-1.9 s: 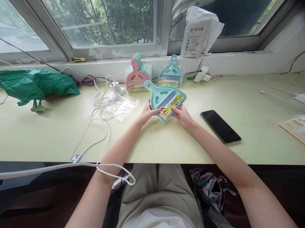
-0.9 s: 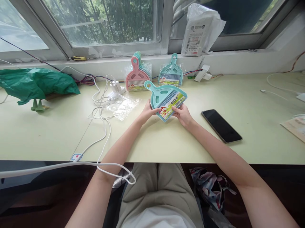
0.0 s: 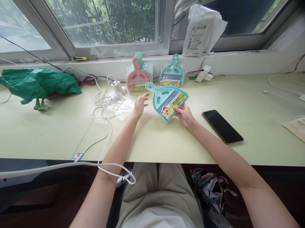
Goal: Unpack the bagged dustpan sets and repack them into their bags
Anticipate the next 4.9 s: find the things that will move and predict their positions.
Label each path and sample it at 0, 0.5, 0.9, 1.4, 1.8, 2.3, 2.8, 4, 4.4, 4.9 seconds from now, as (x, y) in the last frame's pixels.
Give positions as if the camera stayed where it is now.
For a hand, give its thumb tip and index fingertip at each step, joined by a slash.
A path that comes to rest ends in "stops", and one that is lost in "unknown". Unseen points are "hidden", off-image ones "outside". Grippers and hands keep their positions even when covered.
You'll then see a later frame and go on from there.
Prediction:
clear plastic bag: (122, 106) (132, 101) (136, 97) (136, 98) (136, 98) (135, 94) (134, 94) (144, 90) (150, 92) (155, 84)
left hand: (145, 96)/(150, 96) (143, 105)/(147, 104) (147, 104)/(149, 108) (142, 110)/(147, 110) (141, 106)/(147, 102) (139, 104)/(144, 96) (137, 104)/(141, 95) (146, 106)/(153, 97) (153, 107)/(161, 100) (136, 96)/(131, 93)

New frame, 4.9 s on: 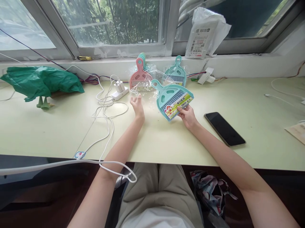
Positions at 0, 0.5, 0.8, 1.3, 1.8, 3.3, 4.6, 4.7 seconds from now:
clear plastic bag: (158, 85) (160, 88) (160, 87) (162, 87) (163, 87) (166, 88) (168, 89) (169, 89)
left hand: (139, 96)/(134, 93) (159, 102)/(160, 96) (160, 103)/(161, 100) (166, 107)/(166, 101) (165, 103)/(168, 104) (169, 110)/(163, 100) (170, 108)/(168, 105) (170, 108)/(168, 106)

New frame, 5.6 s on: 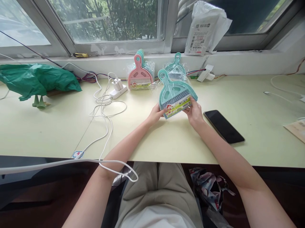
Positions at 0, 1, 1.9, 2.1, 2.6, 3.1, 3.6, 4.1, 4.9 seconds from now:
teal dustpan and brush set: (176, 96) (176, 93) (175, 93) (175, 93) (174, 93) (174, 93) (174, 94) (172, 95) (165, 95)
clear plastic bag: (173, 92) (174, 90) (173, 91) (173, 92) (173, 92) (173, 93) (173, 94) (171, 96) (164, 97)
left hand: (169, 109)/(167, 105) (173, 111)/(174, 111) (170, 107)/(170, 104) (170, 107)/(170, 104) (170, 107)/(169, 105) (169, 108)/(169, 104) (169, 108)/(169, 105) (166, 108)/(166, 104) (157, 105)/(159, 101)
right hand: (190, 97)/(188, 99) (181, 102)/(183, 99) (180, 102)/(182, 100) (179, 102)/(182, 100) (180, 102)/(182, 100) (181, 101)/(182, 100) (182, 100)/(182, 100) (181, 101)/(179, 102) (182, 103)/(181, 94)

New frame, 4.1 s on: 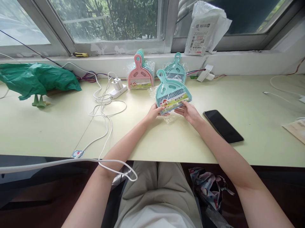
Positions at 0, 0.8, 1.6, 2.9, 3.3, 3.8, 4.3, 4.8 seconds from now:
teal dustpan and brush set: (172, 94) (165, 95) (167, 97) (170, 101) (170, 100) (173, 96) (173, 95) (171, 93)
clear plastic bag: (171, 96) (164, 97) (166, 98) (169, 103) (170, 102) (173, 97) (172, 96) (171, 94)
left hand: (166, 108)/(166, 103) (157, 105)/(159, 101) (160, 108)/(163, 106) (162, 112)/(162, 106) (163, 111)/(162, 103) (167, 115)/(164, 94) (163, 104)/(164, 105) (160, 101)/(159, 97)
right hand: (181, 101)/(178, 101) (182, 103)/(180, 93) (186, 99)/(182, 99) (181, 106)/(180, 102) (181, 106)/(181, 101) (184, 104)/(184, 100) (182, 104)/(183, 100) (181, 102)/(182, 98)

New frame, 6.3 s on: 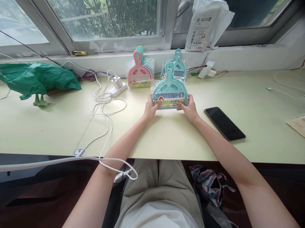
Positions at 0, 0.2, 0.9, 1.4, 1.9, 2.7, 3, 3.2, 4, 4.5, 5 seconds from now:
teal dustpan and brush set: (170, 92) (170, 92) (168, 93) (169, 93) (168, 92) (165, 93) (154, 89) (142, 83) (136, 78) stops
clear plastic bag: (170, 93) (170, 93) (168, 94) (169, 94) (168, 94) (165, 95) (154, 90) (142, 84) (136, 78) stops
left hand: (162, 101)/(158, 94) (161, 100)/(158, 94) (157, 100)/(156, 99) (156, 103)/(157, 101) (154, 102)/(154, 97) (150, 101)/(151, 96) (141, 98)/(141, 94) (133, 97)/(128, 93) (133, 98)/(134, 95) (135, 99)/(137, 96) (139, 100)/(141, 98)
right hand: (176, 103)/(182, 95) (178, 101)/(183, 96) (178, 101)/(183, 98) (180, 100)/(184, 98) (179, 101)/(182, 97) (178, 103)/(179, 98) (168, 98)/(168, 94) (159, 93)/(157, 89) (152, 86)/(151, 82) (149, 87)/(152, 82) (149, 87)/(152, 83)

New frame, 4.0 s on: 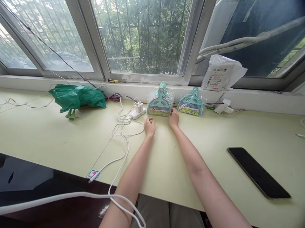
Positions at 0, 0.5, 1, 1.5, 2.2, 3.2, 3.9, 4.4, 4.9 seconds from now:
bagged teal dustpan and brush set: (191, 104) (191, 104) (191, 104) (191, 104) (191, 104) (188, 128) (194, 131) (187, 134) (187, 128)
left hand: (152, 122)/(153, 120) (154, 123)/(156, 121) (157, 125)/(159, 123) (155, 120)/(155, 113) (155, 119)/(156, 113) (157, 119)/(159, 109) (173, 119)/(179, 125) (175, 132)/(174, 128) (175, 130)/(173, 124)
right hand: (171, 114)/(170, 110) (168, 114)/(171, 110) (167, 114)/(170, 111) (168, 112)/(170, 111) (198, 110)/(206, 109) (204, 128)/(200, 129) (209, 131)/(204, 132) (204, 132)/(203, 127) (196, 136)/(191, 140)

